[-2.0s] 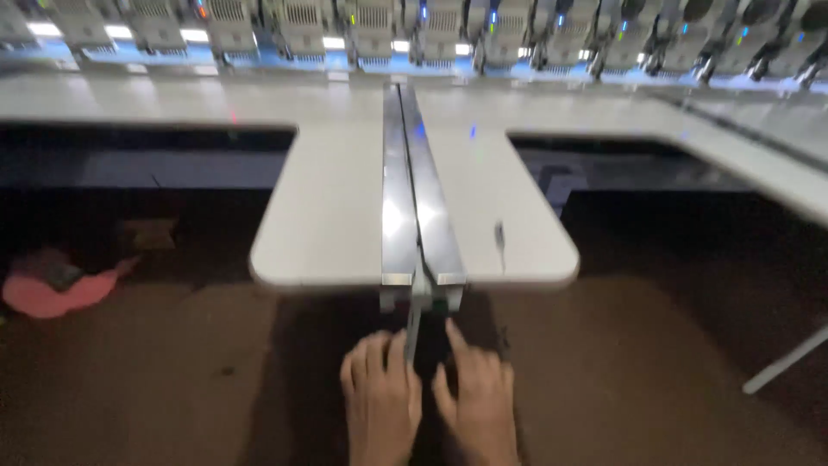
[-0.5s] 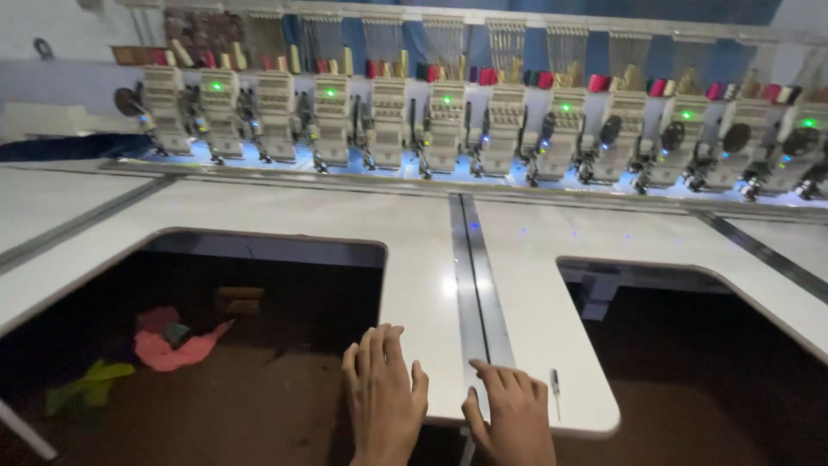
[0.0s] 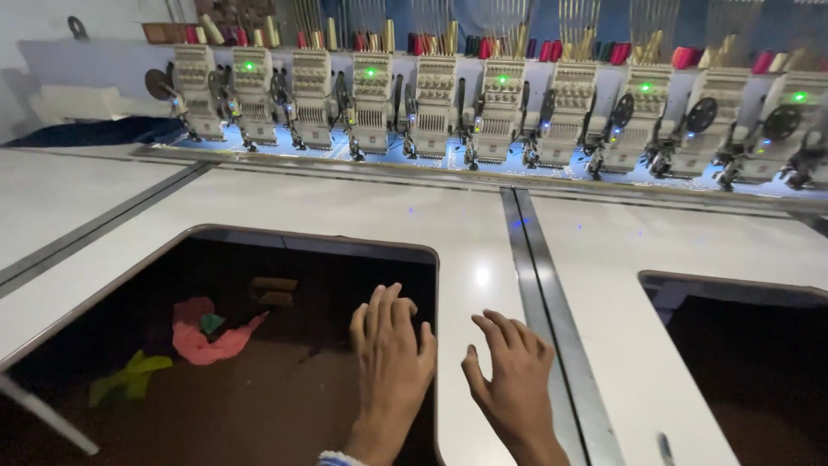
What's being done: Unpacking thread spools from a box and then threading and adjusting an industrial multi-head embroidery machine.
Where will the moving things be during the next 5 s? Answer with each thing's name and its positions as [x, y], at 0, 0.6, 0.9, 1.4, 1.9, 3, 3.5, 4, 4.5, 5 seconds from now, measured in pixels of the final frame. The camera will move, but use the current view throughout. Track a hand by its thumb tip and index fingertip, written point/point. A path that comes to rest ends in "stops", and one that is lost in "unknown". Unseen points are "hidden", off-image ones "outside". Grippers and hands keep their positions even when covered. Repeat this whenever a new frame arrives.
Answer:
thin embroidery thread: hidden hidden hidden hidden [362, 139] [370, 106] [370, 107] [371, 142] [369, 143] [367, 150]
left hand: [423, 321]/[407, 303] [325, 188]/[319, 188] [321, 153]/[318, 152] [339, 137]/[338, 134] [363, 140]/[361, 133] [368, 139]/[367, 132] [369, 139]/[367, 132] [367, 141]/[368, 132] [363, 140]/[366, 131] [361, 146]/[363, 145]
right hand: [470, 347]/[478, 314] [360, 200]/[370, 183] [347, 167]/[356, 154] [358, 142]/[362, 136] [367, 138]/[369, 133] [364, 104]/[367, 102] [366, 104]/[369, 104] [375, 144]/[376, 145] [377, 150]/[376, 146] [372, 153]/[377, 155]

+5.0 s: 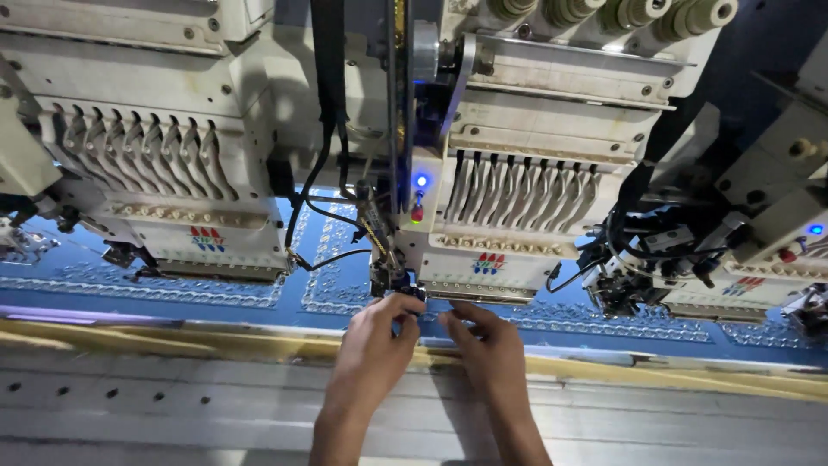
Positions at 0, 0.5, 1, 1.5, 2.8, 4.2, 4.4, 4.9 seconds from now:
thin embroidery thread: [431, 311] [413, 310] [393, 325] [394, 315] [413, 308] [423, 315] stops
left hand: [414, 314]/[418, 304] [398, 313]/[403, 305] [390, 342]/[388, 332] [396, 324]/[390, 321] [415, 313]/[407, 318] [433, 326]/[423, 324] [429, 327]/[420, 326] [423, 330]/[415, 324]
right hand: [447, 319]/[455, 308] [464, 332]/[464, 340] [433, 359]/[453, 339] [438, 362]/[450, 340] [464, 328]/[466, 330] [457, 336]/[462, 335] [457, 336]/[461, 332] [437, 338]/[429, 321]

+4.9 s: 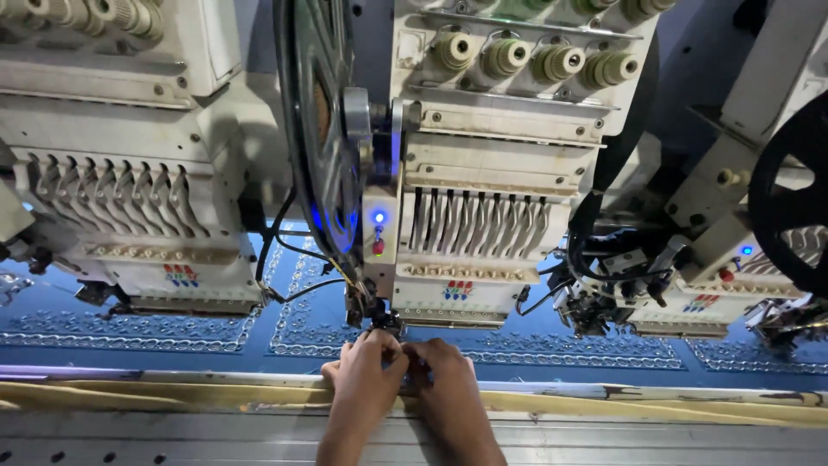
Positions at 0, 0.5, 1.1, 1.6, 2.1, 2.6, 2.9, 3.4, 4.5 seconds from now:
thin embroidery thread: [399, 342] [398, 345] [399, 341] [379, 339] [292, 318] [321, 277] [355, 255] [327, 304] [339, 337]
left hand: [402, 356]/[394, 350] [403, 354]/[394, 352] [393, 344]/[392, 350] [370, 332]/[368, 347] [291, 316]/[286, 320] [313, 297]/[311, 281] [344, 261]/[345, 256] [323, 304]/[320, 302] [338, 337]/[325, 342]
right hand: [415, 364]/[407, 347] [417, 365]/[407, 350] [405, 364]/[410, 362] [387, 353]/[394, 365] [404, 375]/[408, 371] [414, 349]/[417, 338] [409, 354]/[413, 343] [408, 365]/[413, 357] [440, 350]/[443, 339]

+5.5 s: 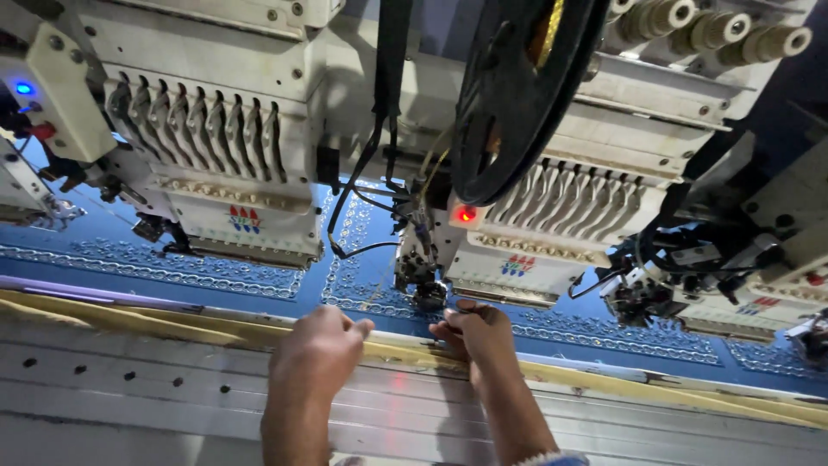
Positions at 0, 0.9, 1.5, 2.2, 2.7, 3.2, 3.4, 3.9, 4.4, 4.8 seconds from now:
thin embroidery thread: [370, 321] [429, 309] [436, 287] [475, 298] [455, 296] [470, 258] [473, 256] [453, 330] [468, 307] [461, 296]
left hand: [372, 324]/[356, 338] [415, 319]/[420, 307] [420, 320]/[425, 318] [465, 304]/[472, 291] [449, 302]/[455, 290] [470, 261]/[457, 251] [468, 265]/[463, 252] [449, 334]/[441, 327] [455, 311]/[456, 314] [447, 296]/[455, 317]
right hand: [451, 313]/[454, 308] [465, 332]/[455, 309] [463, 285]/[464, 270] [477, 369]/[479, 369] [486, 360]/[476, 325] [501, 370]/[491, 335] [488, 355]/[482, 297] [442, 359]/[443, 346] [487, 304]/[479, 308] [480, 301]/[476, 304]

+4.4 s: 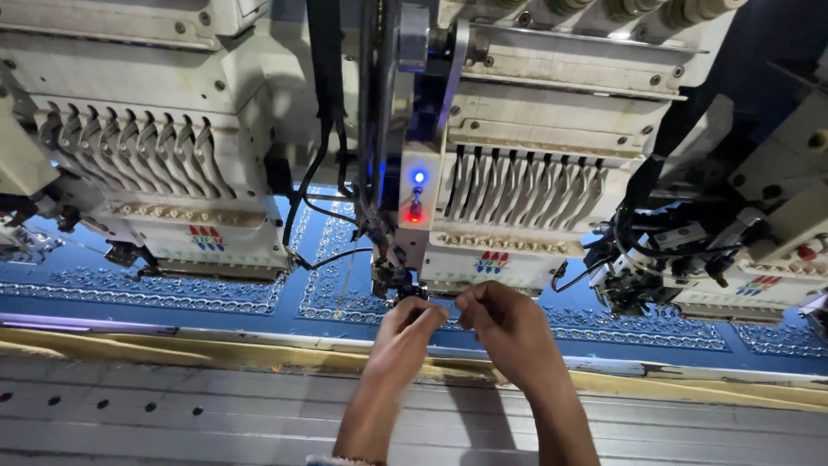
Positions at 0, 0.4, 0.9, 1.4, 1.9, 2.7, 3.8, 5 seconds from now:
thin embroidery thread: [452, 307] [442, 296] [440, 293] [448, 292] [438, 293] [443, 350] [439, 329] [408, 327]
left hand: [438, 312]/[441, 314] [429, 297]/[440, 318] [418, 300]/[425, 306] [448, 306]/[460, 305] [444, 309]/[435, 307] [445, 362]/[429, 363] [423, 354]/[434, 348] [379, 304]/[385, 309]
right hand: [468, 302]/[462, 306] [460, 299]/[457, 303] [462, 291]/[464, 282] [461, 290]/[466, 285] [457, 297]/[458, 285] [452, 335]/[439, 307] [448, 315]/[446, 322] [431, 360]/[430, 362]

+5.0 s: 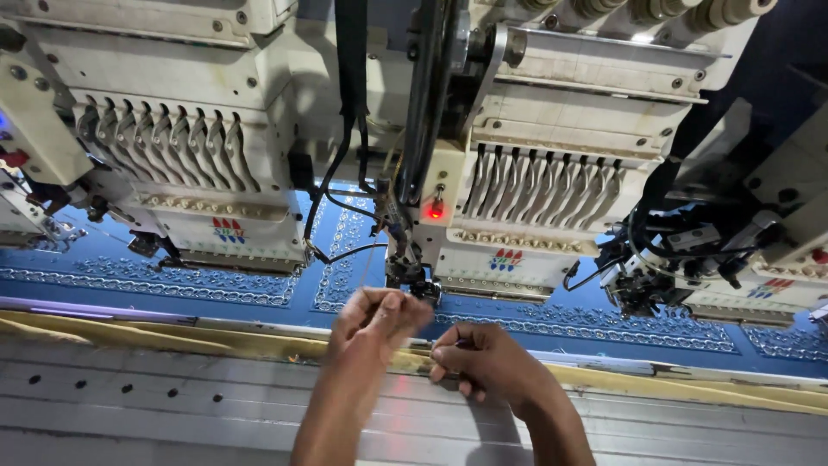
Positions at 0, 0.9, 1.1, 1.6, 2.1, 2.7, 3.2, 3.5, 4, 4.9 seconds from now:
thin embroidery thread: [420, 324] [443, 325] [448, 322] [412, 356] [437, 318] [440, 313] [430, 311] [441, 312] stops
left hand: [394, 300]/[399, 305] [430, 330]/[439, 329] [438, 319]/[440, 318] [417, 344]/[415, 335] [429, 321]/[423, 322] [433, 308]/[436, 340] [409, 303]/[422, 326] [433, 308]/[449, 342] [430, 321]/[428, 323] [430, 308]/[427, 336]
right hand: [443, 356]/[442, 358] [463, 352]/[459, 358] [471, 394]/[470, 395] [423, 363]/[418, 373] [451, 318]/[444, 324] stops

